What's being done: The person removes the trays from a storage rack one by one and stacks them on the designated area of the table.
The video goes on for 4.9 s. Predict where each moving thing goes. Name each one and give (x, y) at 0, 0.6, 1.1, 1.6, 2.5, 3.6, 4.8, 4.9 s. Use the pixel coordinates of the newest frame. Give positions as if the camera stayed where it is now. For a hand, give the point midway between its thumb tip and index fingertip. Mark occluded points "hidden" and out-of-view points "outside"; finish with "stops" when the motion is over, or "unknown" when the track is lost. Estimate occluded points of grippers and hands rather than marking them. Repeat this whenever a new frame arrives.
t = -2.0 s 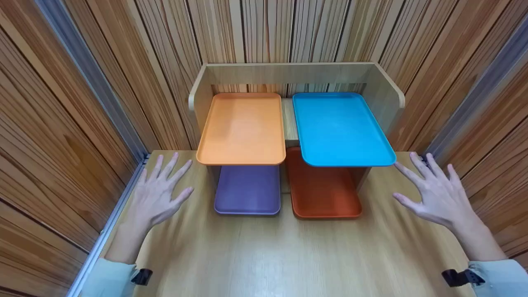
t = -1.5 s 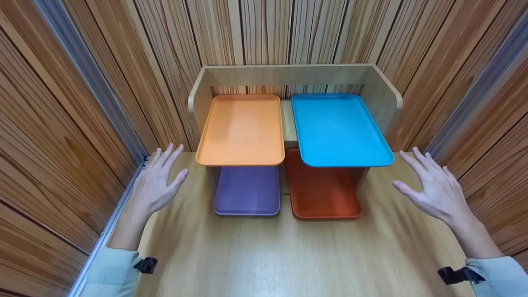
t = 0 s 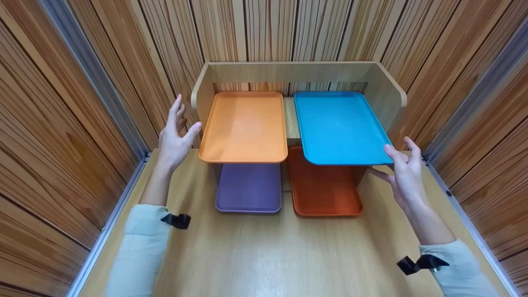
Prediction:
blue tray: (342, 126) (342, 126) (341, 126) (343, 129) (353, 142) (376, 140) (360, 174) (358, 177)
left hand: (195, 110) (199, 100) (203, 104) stops
right hand: (402, 142) (396, 141) (384, 150) (388, 153) (412, 168) (445, 153) (425, 162) (422, 164)

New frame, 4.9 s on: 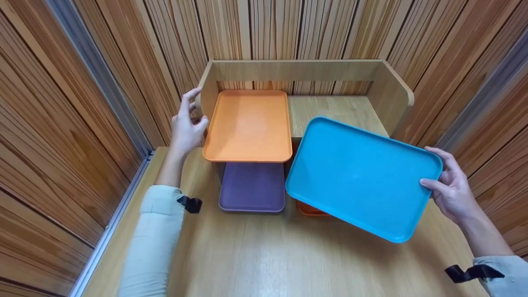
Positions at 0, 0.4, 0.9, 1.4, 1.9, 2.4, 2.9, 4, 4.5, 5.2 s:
blue tray: (363, 177) (350, 190) (338, 202) (321, 220) (312, 237) (302, 249) (298, 257) (293, 263) stops
right hand: (429, 164) (414, 170) (397, 178) (375, 190) (361, 203) (345, 216) (339, 224) (337, 230) (339, 227) (338, 191)

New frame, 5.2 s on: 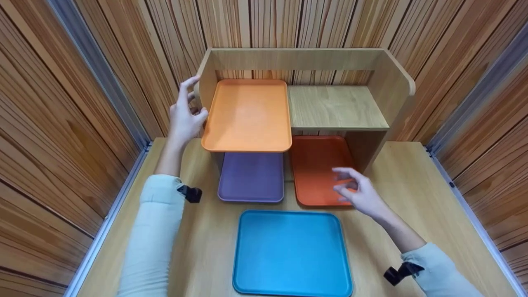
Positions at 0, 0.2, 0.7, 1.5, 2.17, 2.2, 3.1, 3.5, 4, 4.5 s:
light orange tray: (249, 115) (249, 115) (249, 115) (249, 115) (249, 115) (249, 115) (259, 118) (269, 119) (280, 121) (290, 124)
right hand: (337, 181) (335, 167) (332, 144) (303, 136) (288, 135) (288, 135) (302, 137) (317, 136) (330, 136) (343, 136)

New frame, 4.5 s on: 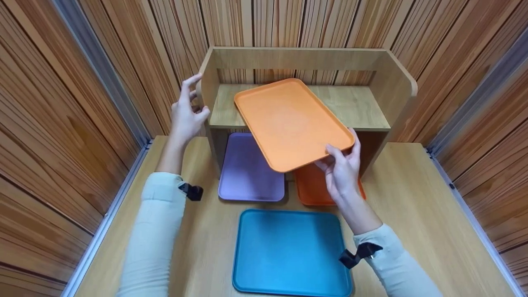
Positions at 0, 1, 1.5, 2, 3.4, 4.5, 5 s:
light orange tray: (291, 123) (312, 129) (325, 132) (332, 142) (324, 174) (311, 205) (306, 215)
right hand: (344, 136) (369, 142) (383, 142) (393, 146) (383, 163) (363, 184) (355, 191)

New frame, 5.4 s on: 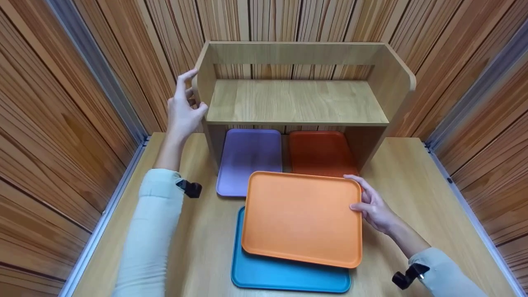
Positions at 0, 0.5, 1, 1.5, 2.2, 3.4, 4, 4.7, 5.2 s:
light orange tray: (303, 218) (301, 223) (298, 229) (295, 237) (292, 245) stops
right hand: (350, 191) (348, 196) (344, 201) (338, 207) (333, 213) (334, 215) (335, 216) (340, 213) (349, 192)

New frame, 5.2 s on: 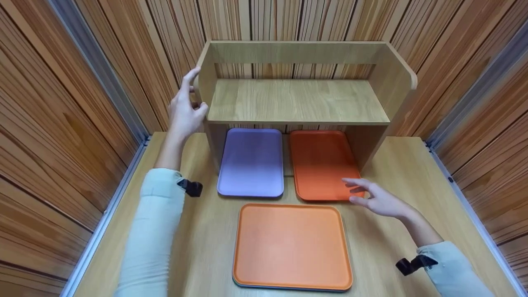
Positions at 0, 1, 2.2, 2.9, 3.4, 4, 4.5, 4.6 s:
right hand: (350, 191) (365, 176) (354, 186) (354, 183) (362, 176) (369, 171) stops

